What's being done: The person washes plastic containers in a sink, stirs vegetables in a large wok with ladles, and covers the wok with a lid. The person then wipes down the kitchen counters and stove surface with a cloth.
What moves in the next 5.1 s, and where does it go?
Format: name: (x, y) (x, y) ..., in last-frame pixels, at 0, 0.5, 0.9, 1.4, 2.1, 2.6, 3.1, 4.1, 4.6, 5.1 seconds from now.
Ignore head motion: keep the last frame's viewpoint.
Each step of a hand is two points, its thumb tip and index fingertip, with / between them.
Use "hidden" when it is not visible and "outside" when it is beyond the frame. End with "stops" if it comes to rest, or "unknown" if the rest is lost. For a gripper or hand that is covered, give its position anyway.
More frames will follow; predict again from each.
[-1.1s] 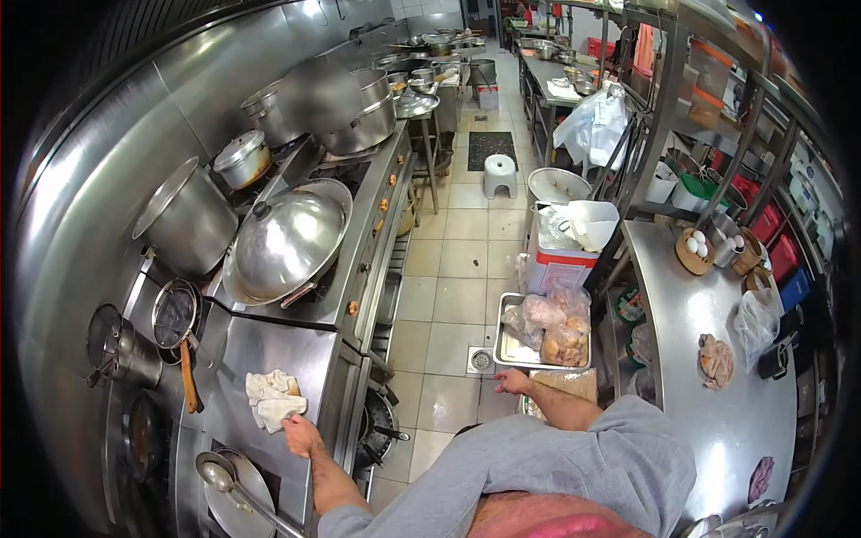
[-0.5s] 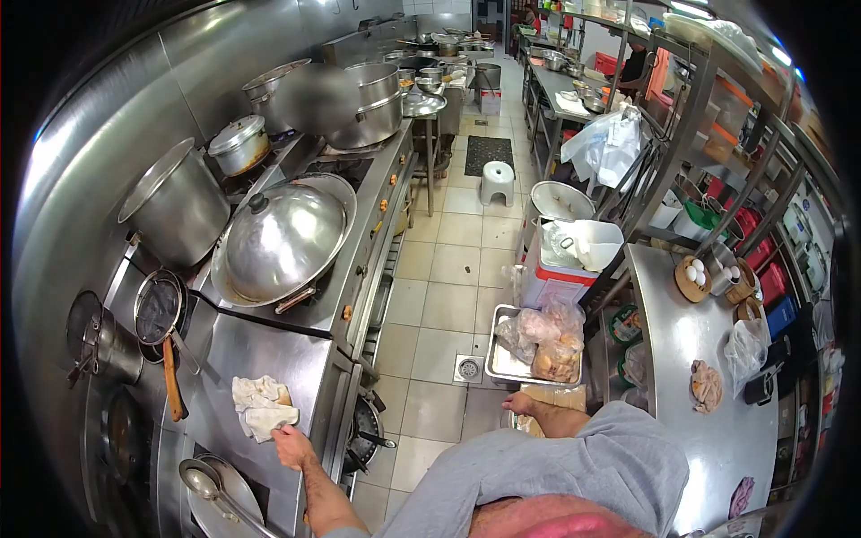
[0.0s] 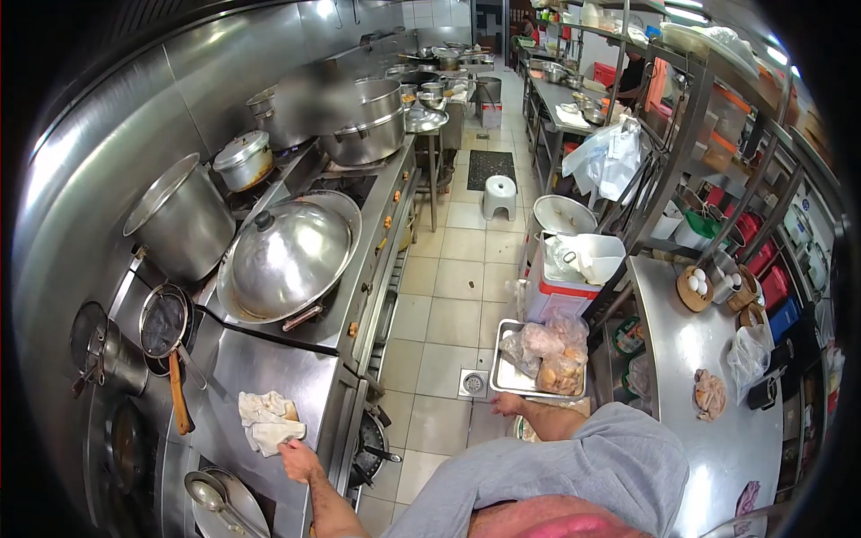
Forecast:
left hand: (289, 442)/(288, 449) (289, 443)/(288, 449) (290, 442)/(290, 448) (284, 441)/(286, 447) outside outside unknown
right hand: (490, 413)/(490, 403) (509, 419)/(511, 414) (475, 432)/(476, 427) (410, 266)/(405, 252) (639, 250)/(604, 242) (639, 309)/(610, 305) (682, 330)/(669, 332) (696, 253)/(710, 234) (658, 239)/(676, 223) (524, 151)/(515, 102)

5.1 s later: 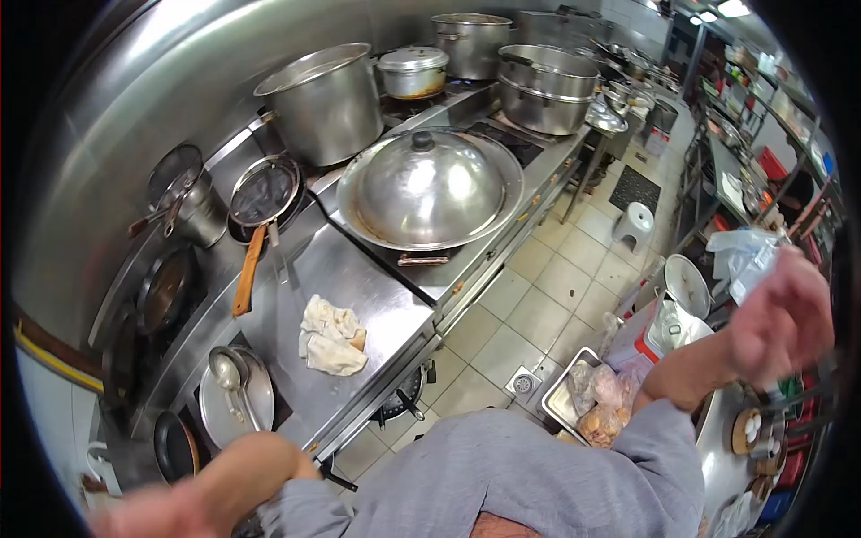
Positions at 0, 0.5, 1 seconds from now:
right hand: (777, 308)/(805, 273) (548, 409)/(545, 405) (555, 354)/(555, 348)

